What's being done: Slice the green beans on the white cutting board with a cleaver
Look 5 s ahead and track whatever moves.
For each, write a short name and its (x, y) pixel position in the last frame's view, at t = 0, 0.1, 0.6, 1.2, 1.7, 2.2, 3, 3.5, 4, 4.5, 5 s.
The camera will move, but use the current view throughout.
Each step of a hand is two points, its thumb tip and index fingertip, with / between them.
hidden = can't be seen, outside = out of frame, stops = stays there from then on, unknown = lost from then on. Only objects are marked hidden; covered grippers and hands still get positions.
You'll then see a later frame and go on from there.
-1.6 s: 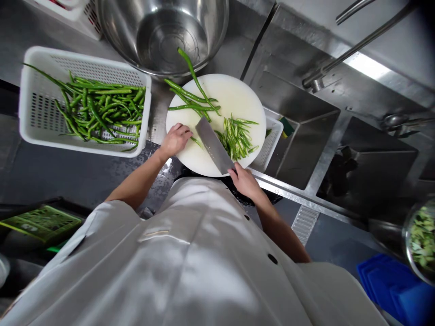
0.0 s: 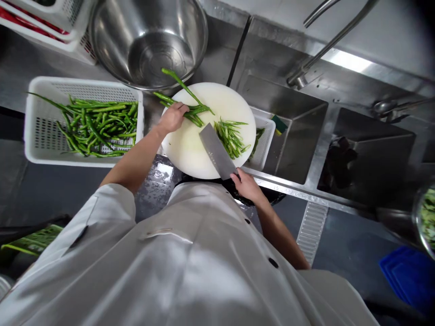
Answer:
steel cleaver: (217, 152) (221, 152) (221, 159) (212, 154) (206, 153) (205, 156) (213, 164) (199, 153) (214, 156) (207, 156) (214, 152)
long green pepper: (188, 110) (185, 110) (193, 147) (192, 149) (188, 150) (185, 150) (196, 156) (193, 157) (194, 151) stops
left hand: (185, 113)/(187, 111) (181, 111)/(181, 110) (195, 152)/(199, 148) (195, 152)/(201, 152) (194, 155)/(199, 154) (192, 156)/(197, 156) (191, 155)/(195, 156) (189, 157)/(193, 156) (191, 152)/(196, 151) (189, 153)/(195, 154) (169, 138)/(173, 138)
right hand: (231, 174)/(229, 175) (235, 175)/(233, 175) (238, 183)/(240, 180) (233, 179)/(234, 176) (226, 176)/(228, 171) (222, 175)/(223, 170) (230, 185)/(232, 183) (218, 177)/(219, 172) (233, 181)/(235, 177) (224, 175)/(225, 170) (230, 175)/(231, 172)

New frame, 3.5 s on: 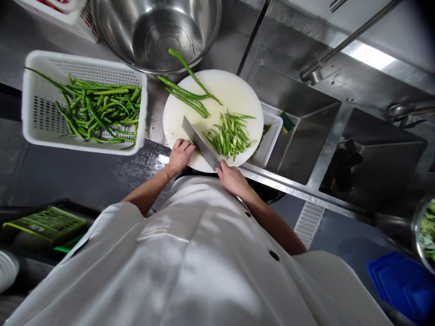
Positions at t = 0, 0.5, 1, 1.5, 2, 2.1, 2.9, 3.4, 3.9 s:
steel cleaver: (202, 145) (217, 149) (210, 148) (218, 144) (222, 148) (223, 150) (208, 142) (224, 148) (209, 143)
long green pepper: (188, 101) (188, 101) (188, 101) (188, 101) (187, 106) (184, 117) (182, 124) (190, 134) (191, 136)
left hand: (191, 148)/(195, 148) (194, 143)/(198, 143) (191, 144)/(197, 146) (172, 128)/(175, 128) (195, 112)/(198, 111) (194, 123)/(196, 122) (182, 137)/(186, 137) (193, 140)/(197, 142) (196, 143)/(200, 143)
right hand: (220, 171)/(221, 166) (235, 176)/(237, 172) (226, 169)/(227, 164) (232, 170)/(233, 167) (237, 173)/(236, 171) (237, 176)/(237, 173) (223, 167)/(226, 161) (242, 176)/(244, 173) (230, 171)/(232, 166)

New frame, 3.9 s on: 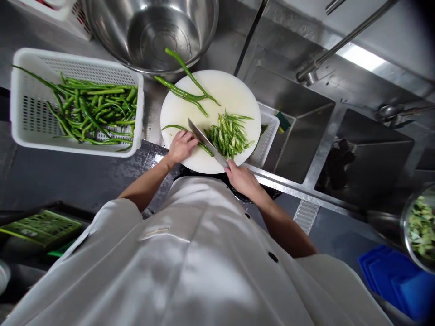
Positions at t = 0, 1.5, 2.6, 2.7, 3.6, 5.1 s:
steel cleaver: (208, 144) (198, 138) (214, 145) (213, 146) (203, 137) (206, 146)
long green pepper: (188, 98) (188, 98) (188, 98) (188, 98) (188, 98) (189, 136)
left hand: (195, 143)/(199, 144) (181, 132)/(185, 133) (191, 139)/(196, 139) (191, 139)/(196, 141) (195, 140)/(199, 141) (193, 142)/(198, 144)
right hand: (229, 172)/(230, 167) (215, 163)/(217, 160) (229, 170)/(231, 167) (229, 172)/(231, 169) (218, 164)/(220, 159) (221, 177)/(222, 175)

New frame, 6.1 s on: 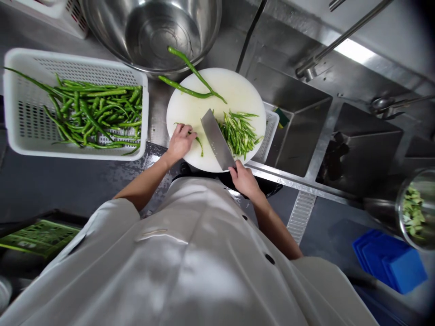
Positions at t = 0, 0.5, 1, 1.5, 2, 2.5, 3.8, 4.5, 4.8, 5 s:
steel cleaver: (217, 140) (212, 151) (200, 137) (204, 145) (203, 155) (226, 142) (221, 143) (217, 145) (215, 142) (210, 136)
long green pepper: (186, 91) (186, 91) (186, 91) (186, 91) (185, 91) hidden (189, 130) (195, 134) stops
left hand: (191, 136)/(197, 136) (194, 144)/(199, 146) (192, 145)/(196, 147) (187, 138)/(190, 140) (185, 100)/(184, 94) unknown
right hand: (229, 168)/(231, 165) (229, 175)/(231, 171) (220, 163)/(221, 158) (222, 166)/(224, 161) (226, 174)/(226, 173) (239, 165)/(237, 164) (237, 164)/(237, 159) (236, 168)/(237, 164) (231, 164)/(232, 160) (227, 161)/(228, 157)

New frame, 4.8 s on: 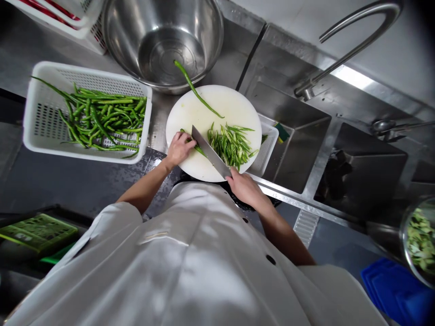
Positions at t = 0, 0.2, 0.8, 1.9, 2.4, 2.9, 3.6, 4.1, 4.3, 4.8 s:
steel cleaver: (211, 152) (205, 146) (214, 149) (211, 152) (209, 146) (217, 153) (220, 155) (208, 152) (214, 158) (204, 146)
long green pepper: (196, 92) (196, 92) (196, 92) (196, 92) (196, 92) (187, 95) (192, 145) (190, 140) (190, 139) (190, 136)
left hand: (190, 144)/(194, 145) (190, 144)/(194, 145) (190, 144)/(194, 145) (191, 149)/(198, 149) (187, 142)/(192, 142) (200, 105)/(201, 108) (195, 153)/(198, 152) (197, 152)/(201, 153) (196, 151)/(201, 153) (193, 148)/(197, 151)
right hand: (223, 175)/(226, 170) (220, 171)/(223, 167) (229, 174)/(231, 169) (229, 179)/(232, 174) (224, 173)/(225, 169) (230, 178)/(230, 175) (235, 180)/(236, 175) (226, 181)/(228, 176) (225, 180)/(227, 176) (218, 173)/(219, 170)

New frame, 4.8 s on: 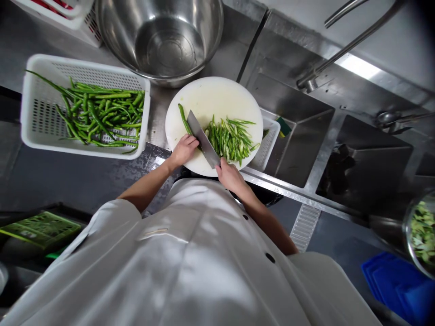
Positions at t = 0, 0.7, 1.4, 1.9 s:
steel cleaver: (203, 140) (213, 151) (203, 137) (215, 149)
long green pepper: (189, 130) (193, 137) (191, 135) (199, 142)
right hand: (218, 167)/(219, 165) (229, 178)/(230, 175) (218, 166)/(220, 162) (231, 177)/(234, 173)

